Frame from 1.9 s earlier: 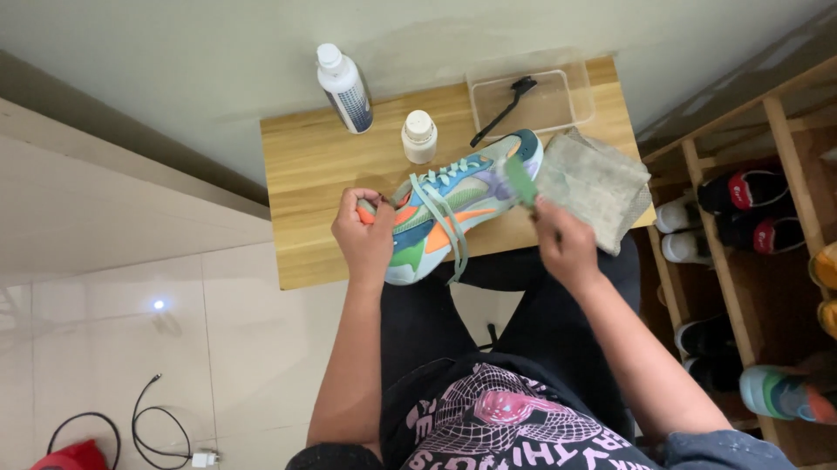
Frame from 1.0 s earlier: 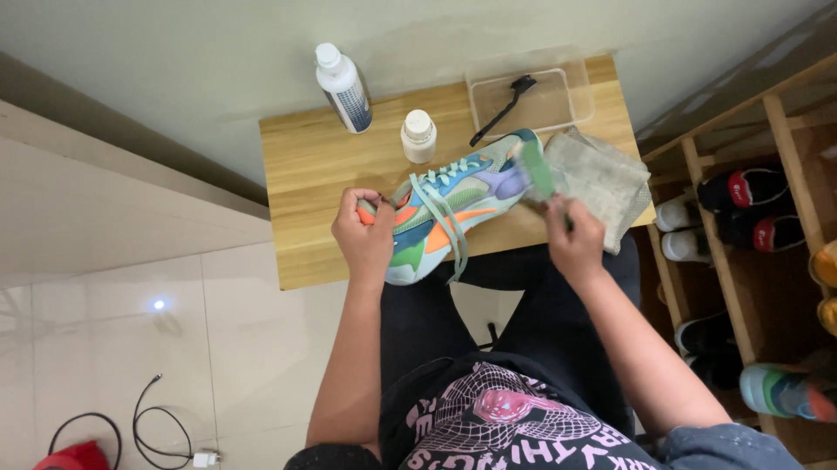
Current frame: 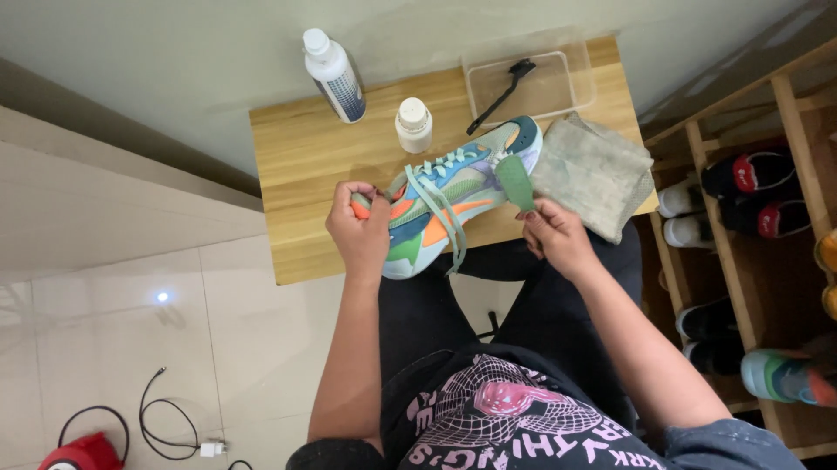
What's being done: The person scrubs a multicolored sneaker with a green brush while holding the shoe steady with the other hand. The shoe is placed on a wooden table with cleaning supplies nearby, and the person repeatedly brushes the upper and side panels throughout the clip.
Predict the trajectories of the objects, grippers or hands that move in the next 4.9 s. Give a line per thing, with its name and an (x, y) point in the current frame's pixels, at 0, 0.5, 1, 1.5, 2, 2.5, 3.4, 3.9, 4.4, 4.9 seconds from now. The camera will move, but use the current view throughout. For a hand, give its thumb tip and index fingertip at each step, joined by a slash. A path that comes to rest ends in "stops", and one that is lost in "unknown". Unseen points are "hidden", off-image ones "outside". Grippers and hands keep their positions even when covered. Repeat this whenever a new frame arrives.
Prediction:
green scrubbing brush: (521, 193) (522, 190) (543, 174) (541, 173) (531, 178) (509, 195) (540, 184) (514, 197) (525, 187) (547, 172)
right hand: (530, 210)/(522, 216) (535, 211)/(524, 217) (554, 194)/(543, 203) (554, 188)/(540, 199) (547, 197)/(538, 212) (526, 208)/(518, 223) (552, 202)/(545, 219) (530, 210)/(524, 222) (539, 198)/(532, 218) (559, 187)/(545, 200)

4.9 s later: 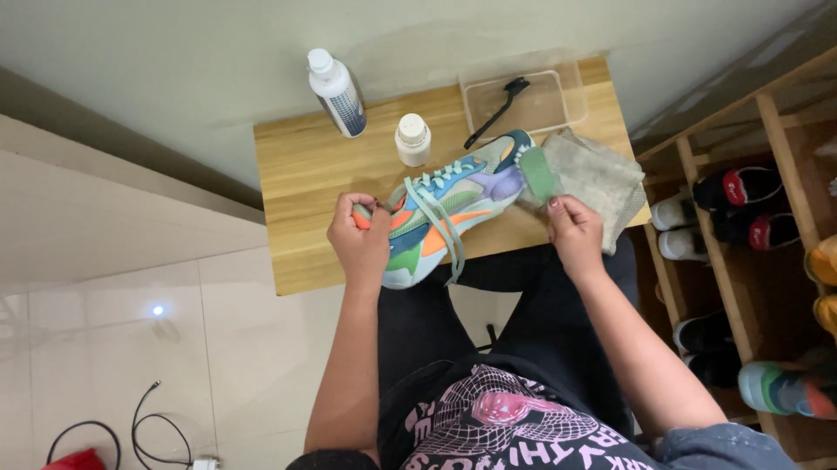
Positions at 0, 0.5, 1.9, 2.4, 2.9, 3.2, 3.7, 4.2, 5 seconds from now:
green scrubbing brush: (543, 184) (534, 187) (519, 194) (505, 211) (527, 192) (526, 189) (544, 175) (519, 200) (511, 198)
right hand: (555, 199)/(541, 211) (546, 205)/(538, 214) (538, 202)/(529, 209) (524, 221)/(519, 226) (543, 208)/(536, 213) (542, 205)/(534, 214) (559, 191)/(544, 200) (536, 209)/(529, 218) (529, 207)/(523, 217)

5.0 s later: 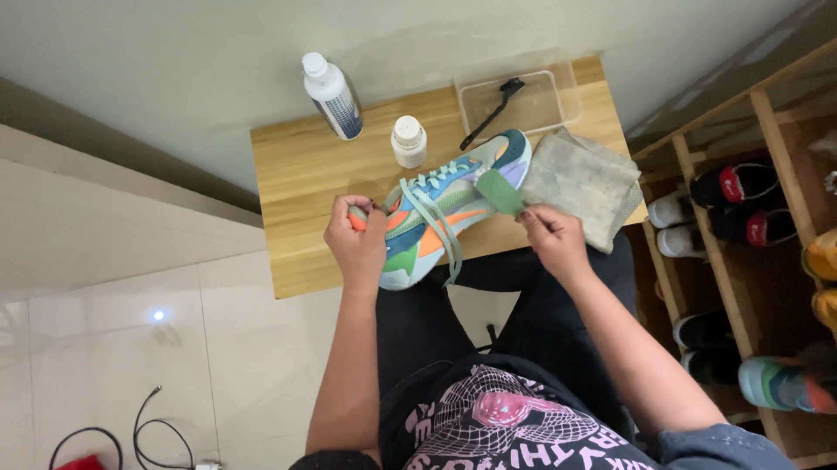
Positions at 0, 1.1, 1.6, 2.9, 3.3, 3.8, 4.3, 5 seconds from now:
green scrubbing brush: (507, 200) (508, 195) (528, 186) (510, 216) (540, 189) (526, 208) (518, 215) (548, 189)
right hand: (526, 208)/(520, 218) (528, 207)/(516, 212) (541, 201)/(534, 213) (527, 228)/(521, 234) (555, 205)/(544, 212) (543, 222)/(536, 225) (535, 229)/(528, 237) (564, 206)/(555, 216)

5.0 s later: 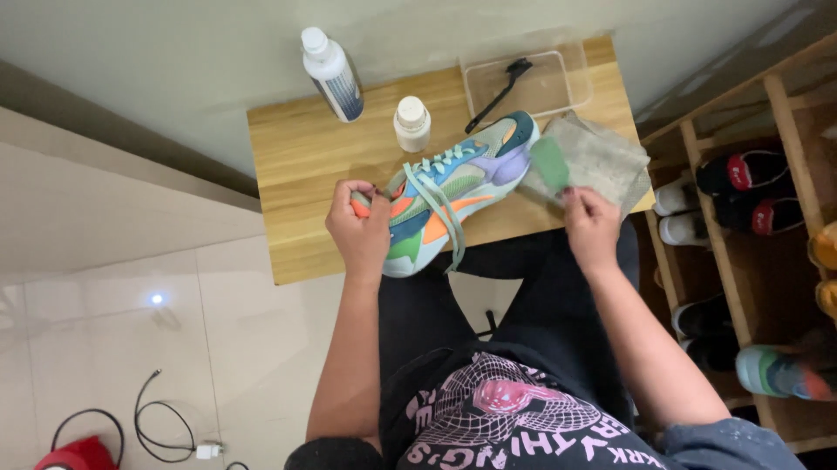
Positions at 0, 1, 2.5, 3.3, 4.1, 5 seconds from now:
green scrubbing brush: (555, 174) (550, 181) (534, 194) (555, 172) (551, 181) (540, 195)
right hand: (571, 191)/(561, 201) (562, 203)/(554, 220) (546, 210)/(536, 228) (573, 188)/(557, 201) (569, 193)/(557, 206) (556, 203)/(548, 212)

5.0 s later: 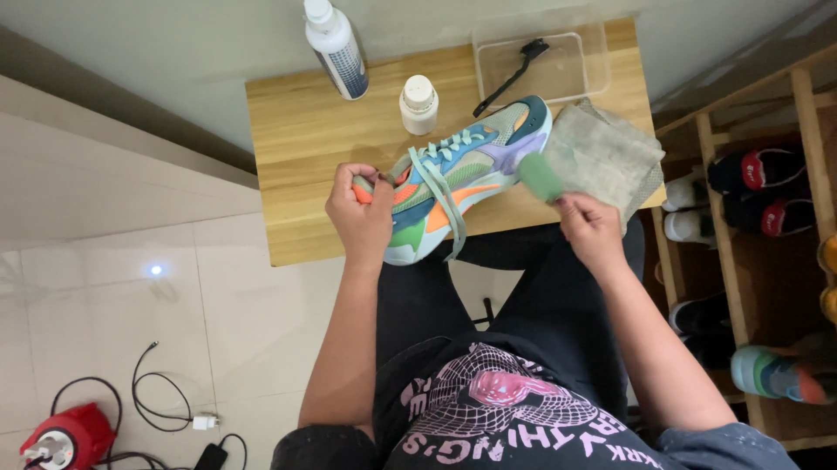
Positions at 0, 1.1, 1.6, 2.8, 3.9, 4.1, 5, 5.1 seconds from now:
green scrubbing brush: (547, 187) (536, 184) (548, 189) (545, 163) (618, 103) (599, 77) (590, 83) (578, 80)
right hand: (563, 195)/(554, 205) (552, 193)/(543, 200) (562, 198)/(554, 205) (558, 180)/(550, 188) (629, 126)/(627, 116) (600, 92)/(609, 77) (599, 96)/(603, 87) (587, 93)/(587, 82)

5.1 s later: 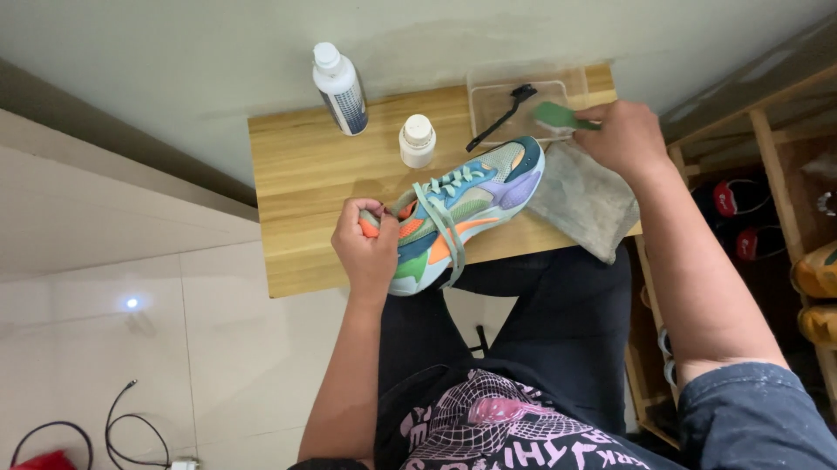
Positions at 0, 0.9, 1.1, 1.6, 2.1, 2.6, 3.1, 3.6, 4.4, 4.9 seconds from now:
green scrubbing brush: (566, 119) (588, 128) (584, 131) (583, 130) (588, 138) (543, 204) (519, 216) (502, 226) (520, 219) (537, 211)
right hand: (575, 131)/(575, 121) (597, 156)/(597, 136) (592, 159)/(594, 139) (590, 157)/(597, 143) (584, 164)/(595, 156) (542, 225)/(543, 217) (521, 233)/(523, 225) (507, 243)/(511, 231) (527, 232)/(524, 222) (546, 227)/(540, 226)

